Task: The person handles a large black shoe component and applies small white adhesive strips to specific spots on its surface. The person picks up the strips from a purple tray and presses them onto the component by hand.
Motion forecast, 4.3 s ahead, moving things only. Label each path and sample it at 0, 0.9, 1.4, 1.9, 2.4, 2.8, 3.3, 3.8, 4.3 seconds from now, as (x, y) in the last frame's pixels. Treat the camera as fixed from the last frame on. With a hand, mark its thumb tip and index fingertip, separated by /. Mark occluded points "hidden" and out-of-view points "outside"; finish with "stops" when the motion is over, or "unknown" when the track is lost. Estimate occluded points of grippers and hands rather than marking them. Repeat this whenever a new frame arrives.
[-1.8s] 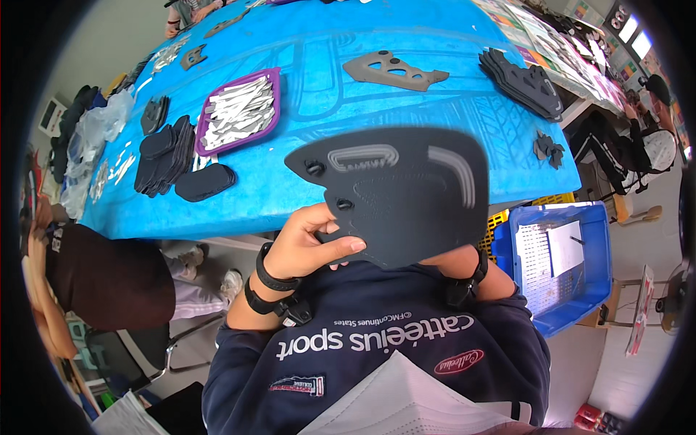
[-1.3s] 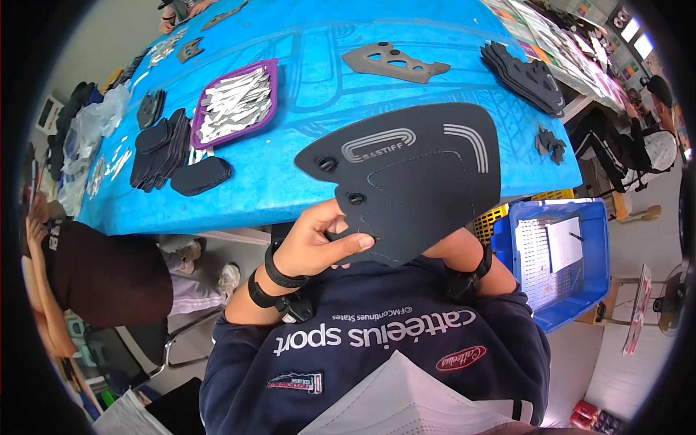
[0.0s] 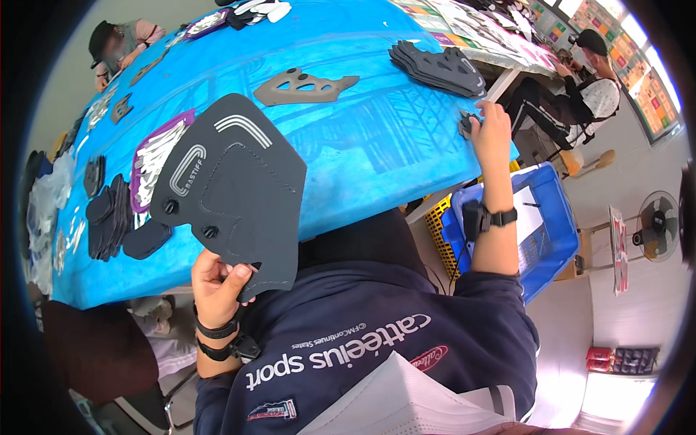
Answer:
large black shoe component: (234, 201) (275, 252) (266, 266) (244, 265) (245, 256) (247, 256) (274, 245) (275, 266) (256, 265)
small black cutout scrap: hidden hidden hidden (391, 139) (474, 110) (467, 116) hidden hidden hidden
left hand: (245, 266)/(237, 241) (274, 255)/(257, 238) (282, 284)/(266, 271) (254, 269)/(241, 252) (247, 275)/(238, 255) (249, 277)/(240, 256) (266, 269)/(259, 248) (272, 288)/(215, 212) (260, 266)/(244, 257)
right hand: (472, 120)/(475, 107) (297, 282)/(289, 260) (306, 281)/(286, 258) (394, 149)/(393, 140) (478, 113)/(480, 108) (472, 122)/(476, 114) (378, 233)/(365, 186) (309, 269)/(307, 256) (303, 281)/(288, 274)

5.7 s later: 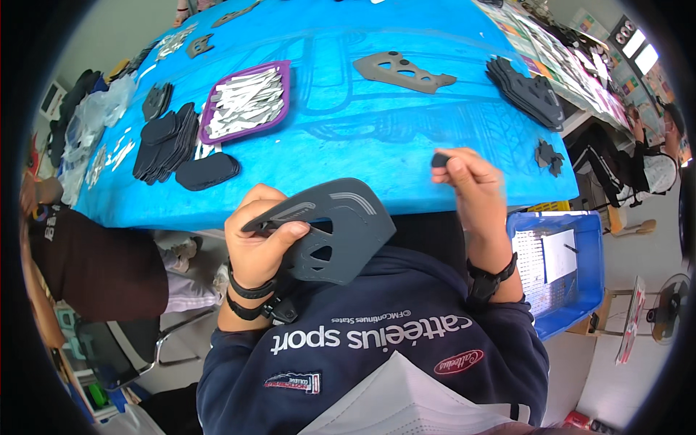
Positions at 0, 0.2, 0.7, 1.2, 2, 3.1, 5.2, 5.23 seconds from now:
large black shoe component: (332, 234) (327, 224) (310, 229) (315, 227) (350, 208) (460, 146) (380, 149) (381, 151)
small black cutout scrap: (440, 161) (512, 137) (554, 180) (554, 144) hidden hidden hidden hidden
left hand: (305, 226)/(295, 211) (297, 218)/(289, 203) (286, 218)/(280, 203) (290, 216)/(282, 205) (323, 200)/(315, 184) (231, 118)/(228, 113) (321, 187)/(313, 180) (323, 189)/(315, 183)
right hand: (453, 162)/(443, 152) (516, 142)/(517, 127) (558, 186)/(560, 174) (558, 143)/(561, 144) (428, 223)/(430, 192) (490, 165)/(496, 153) (433, 148)/(444, 137) (428, 152)/(437, 140)

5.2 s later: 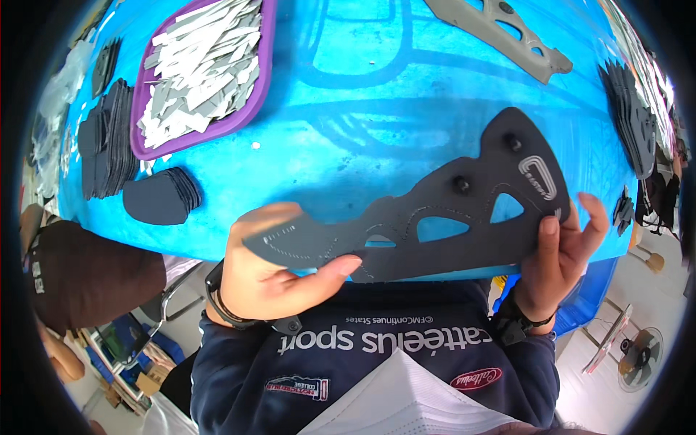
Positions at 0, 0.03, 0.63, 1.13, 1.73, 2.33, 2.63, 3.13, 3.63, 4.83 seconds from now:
large black shoe component: (462, 212) (462, 211) (466, 203) (463, 203) (461, 207) (479, 250) (556, 138) (575, 134) (598, 139) (593, 138)
small white-grey adhesive strip: (378, 244) (380, 238) (385, 236) (388, 235) (386, 228) (379, 264) hidden hidden hidden hidden
long white-grey adhesive strip: hidden hidden hidden hidden hidden hidden hidden hidden (443, 231) (426, 237)
left hand: (343, 267)/(329, 257) (345, 264)/(332, 258) (359, 257)/(335, 254) (354, 250)/(336, 250) (354, 245)/(335, 246) (382, 265)/(317, 175) (278, 115)/(206, 3) (182, 30)/(191, 24) (403, 225)/(415, 213) (385, 236)/(385, 232)
right hand: (542, 227)/(561, 206) (532, 229)/(550, 208) (493, 236)/(532, 199) (492, 236)/(521, 215) (488, 245)/(510, 240) (530, 244)/(553, 224) (572, 207)/(583, 197) (587, 204)/(595, 192) (594, 206)/(603, 195) (594, 208)/(602, 197)

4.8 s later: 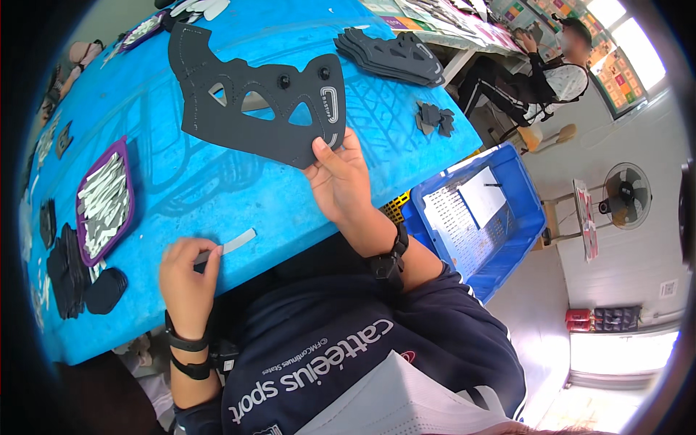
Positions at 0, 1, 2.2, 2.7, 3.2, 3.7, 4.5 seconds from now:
large black shoe component: (272, 111) (241, 144) (206, 233) (206, 234) (201, 236) (195, 240) (200, 242)
left hand: (211, 251)/(208, 248) (247, 297)/(220, 239) (177, 264)/(178, 263) (179, 264)/(181, 262) (173, 268)/(175, 262) (169, 272)/(175, 258) (174, 270)/(182, 263)
right hand: (320, 139)/(328, 128) (304, 157)/(312, 139) (266, 216)/(268, 210) (265, 218)/(269, 212) (268, 220)/(277, 139) (281, 207)/(282, 165) (278, 213)/(268, 213)

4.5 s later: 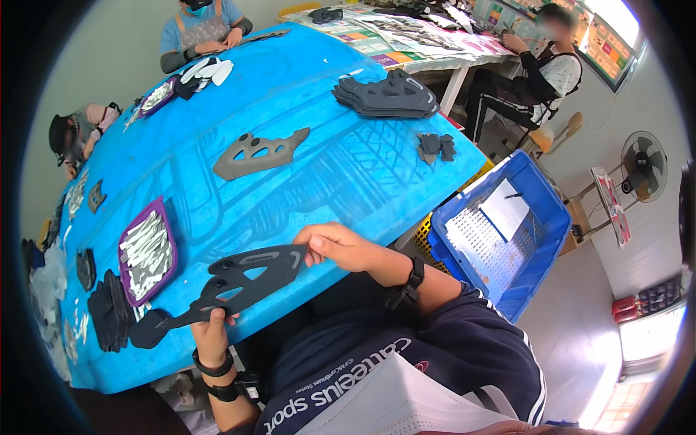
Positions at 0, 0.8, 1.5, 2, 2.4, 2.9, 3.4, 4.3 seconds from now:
large black shoe component: (239, 283) (242, 285) (294, 318) (295, 321) (292, 316) (291, 314) (289, 310) (284, 262)
long white-grey adhesive strip: hidden (232, 297) (264, 313) (267, 312) (262, 306) (260, 305) (262, 305) (265, 285)
left hand: (217, 308)/(223, 303) (222, 306)/(225, 298) (240, 319)/(231, 316) (238, 320)/(231, 318) (235, 314)/(227, 313) (233, 311)/(228, 308) (235, 309)/(232, 308) (216, 308)/(212, 281)
right hand: (304, 253)/(296, 255) (295, 262)/(304, 263) (303, 265)/(315, 258) (308, 268)/(313, 262) (306, 268)/(312, 262) (306, 268)/(311, 263) (308, 271)/(312, 263) (289, 269)/(278, 256)

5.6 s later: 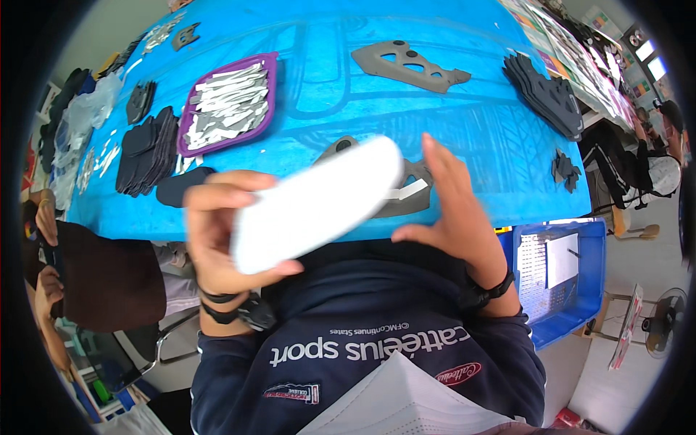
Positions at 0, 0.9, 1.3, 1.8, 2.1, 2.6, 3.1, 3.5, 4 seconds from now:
large black shoe component: (375, 207) (375, 207) (375, 207) (375, 207) (375, 207) (375, 207) (475, 113) (465, 129) (568, 81)
long white-grey adhesive strip: (405, 192) hidden hidden hidden hidden hidden hidden (458, 151) hidden
oval black-and-white fabric pad: (315, 204) (375, 193) (375, 192) (375, 189) (374, 187) (374, 187) hidden hidden hidden
left hand: (296, 268)/(238, 195) (341, 222)/(343, 186) (340, 220)/(344, 183) (338, 216)/(344, 182) (346, 216)/(354, 177) (335, 229)/(347, 188) (353, 213)/(280, 114) (415, 178)/(414, 147) (439, 88)/(429, 38)
right hand: (403, 227)/(417, 161) (427, 219)/(417, 194) (428, 215)/(416, 192) (429, 209)/(416, 187) (404, 228)/(399, 190) (399, 230)/(409, 181) (491, 155)/(485, 136) (518, 164)/(518, 135) (589, 92)/(603, 96)

